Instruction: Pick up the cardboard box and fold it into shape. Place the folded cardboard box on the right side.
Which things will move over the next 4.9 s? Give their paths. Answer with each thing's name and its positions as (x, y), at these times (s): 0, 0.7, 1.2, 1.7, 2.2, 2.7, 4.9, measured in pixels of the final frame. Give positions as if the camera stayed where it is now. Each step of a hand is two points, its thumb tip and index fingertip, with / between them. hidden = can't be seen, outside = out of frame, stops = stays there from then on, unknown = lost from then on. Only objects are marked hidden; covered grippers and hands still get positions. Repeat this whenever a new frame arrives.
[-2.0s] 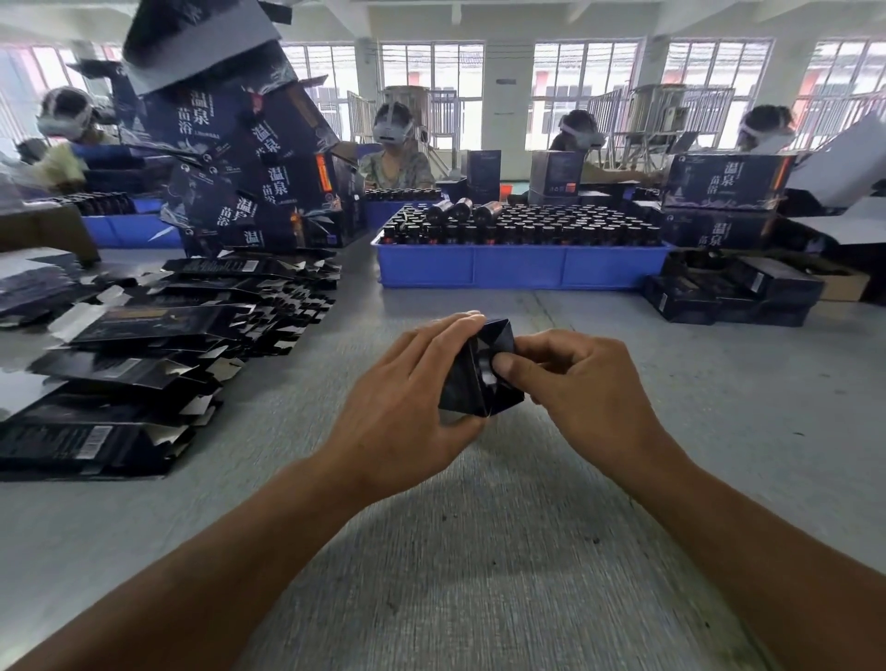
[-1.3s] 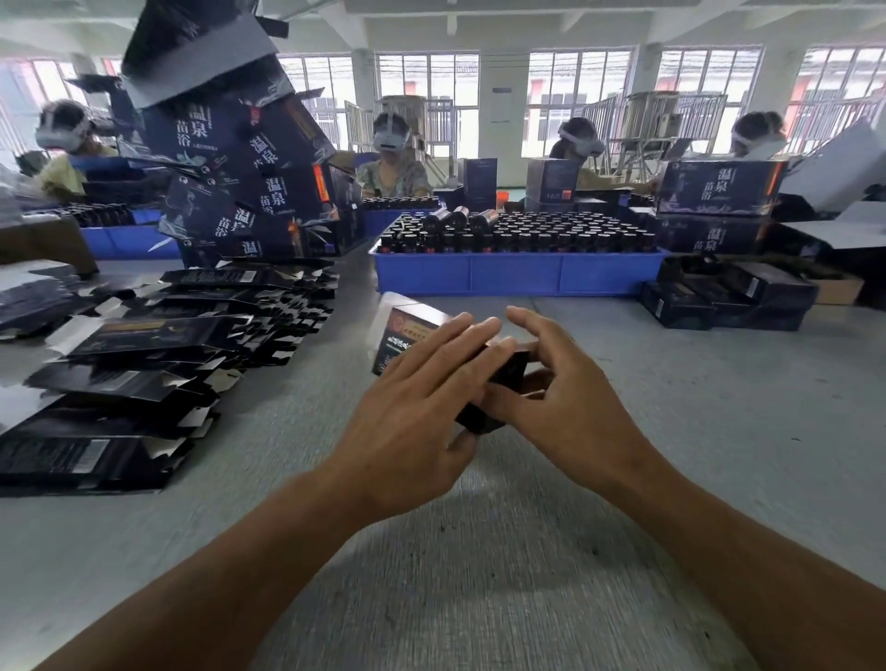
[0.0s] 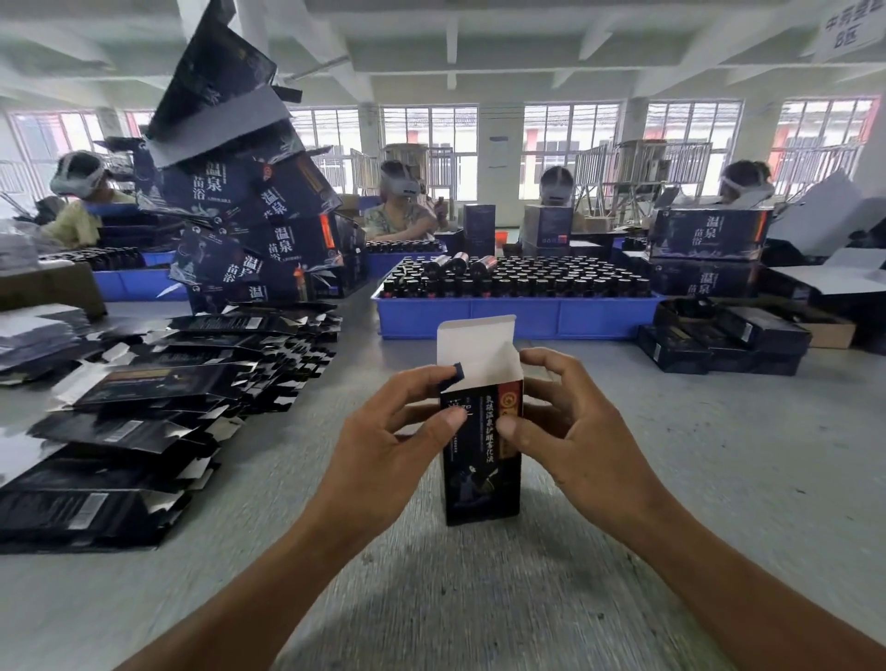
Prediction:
left hand: (458, 413)/(459, 368) (448, 404)/(457, 377) (448, 394)/(453, 376) (443, 394)/(456, 365) (442, 387)/(456, 368) (440, 393)/(453, 386) unknown
right hand: (498, 420)/(515, 360) (518, 398)/(512, 386) (527, 384)/(514, 359) (529, 388)/(514, 372) (522, 390)/(511, 372) (522, 392)/(511, 380) unknown

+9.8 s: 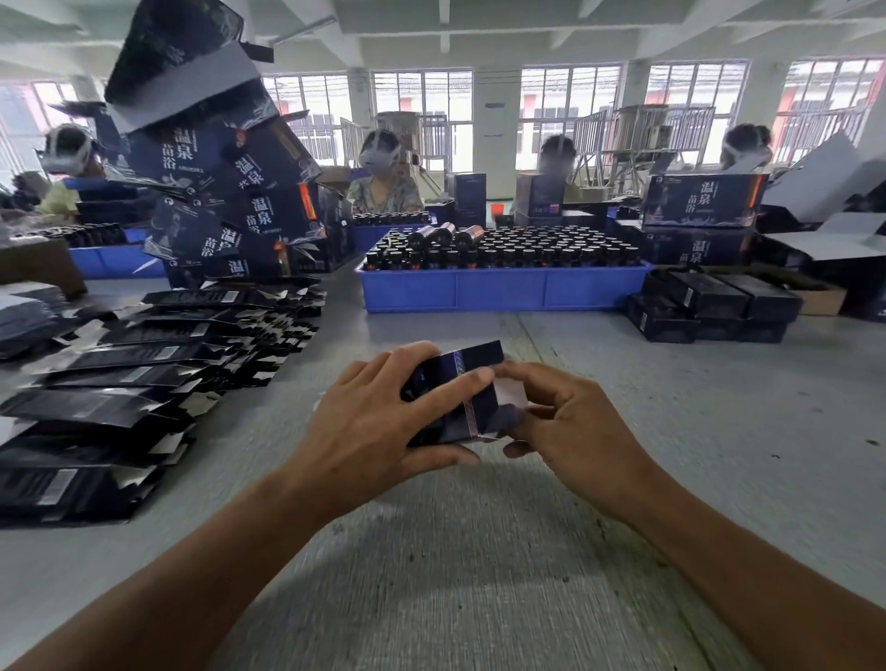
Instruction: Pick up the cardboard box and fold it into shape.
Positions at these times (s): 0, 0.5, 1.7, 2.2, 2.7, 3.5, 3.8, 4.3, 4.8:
small black cardboard box: (436, 396) (441, 392) (435, 394) (441, 398) (440, 392) (458, 408) (457, 407) (462, 409) (436, 390)
left hand: (471, 452)/(475, 356) (466, 443)/(472, 365) (437, 441)/(458, 377) (448, 443)/(469, 382) (443, 437)/(461, 377) (478, 448)/(466, 348) (476, 450)/(463, 345) (479, 452)/(470, 347) (469, 454)/(503, 368)
right hand: (490, 413)/(476, 364) (492, 401)/(490, 331) (459, 451)/(467, 359) (477, 424)/(478, 367) (502, 408)/(480, 355) (491, 399)/(490, 389) (491, 400)/(491, 388) (494, 397)/(495, 388) (471, 418)/(484, 357)

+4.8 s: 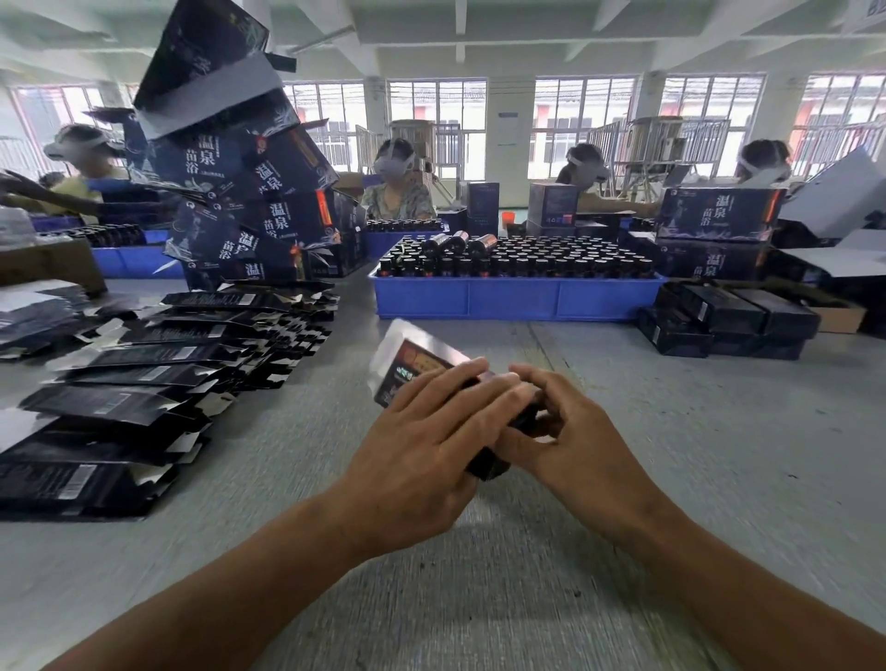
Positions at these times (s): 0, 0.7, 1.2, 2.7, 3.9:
small black cardboard box: (450, 398) (473, 400) (485, 421) (483, 436) (484, 437)
left hand: (482, 463)/(518, 379) (451, 397)/(438, 341) (464, 400)/(441, 339) (453, 383)/(465, 364) (457, 383)/(461, 367)
right hand: (485, 428)/(498, 367) (486, 435)/(501, 391) (506, 424)/(513, 369) (539, 369)/(529, 344) (532, 380)/(515, 368)

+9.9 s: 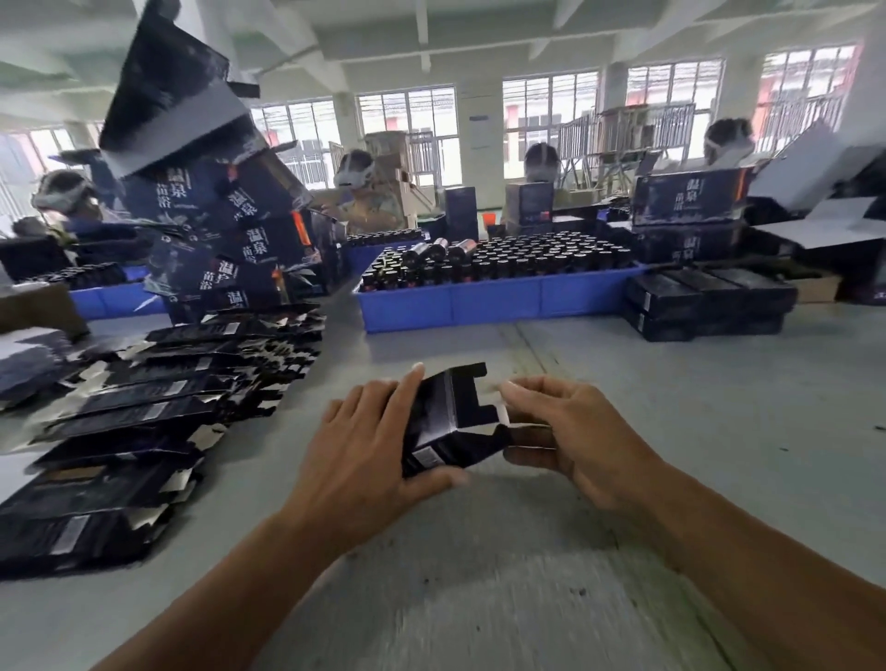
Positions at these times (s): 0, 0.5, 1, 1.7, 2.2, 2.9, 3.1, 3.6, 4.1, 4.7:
small black cardboard box: (432, 422) (423, 425) (422, 411) (424, 409) (419, 415) (417, 418) (415, 413) (429, 420) (441, 422) (440, 420)
left hand: (469, 472)/(412, 367) (462, 462)/(416, 380) (459, 455)/(463, 375) (439, 456)/(449, 393) (440, 458)/(450, 387) (438, 454)/(448, 402) (436, 448)/(444, 399) (452, 455)/(422, 352) (473, 460)/(442, 369) (468, 463)/(439, 367)
right hand: (504, 388)/(492, 397) (487, 410)/(472, 393) (480, 401)/(467, 355) (477, 404)/(478, 336) (473, 412)/(456, 371) (459, 438)/(458, 384) (474, 444)/(460, 367) (462, 424)/(466, 397) stops

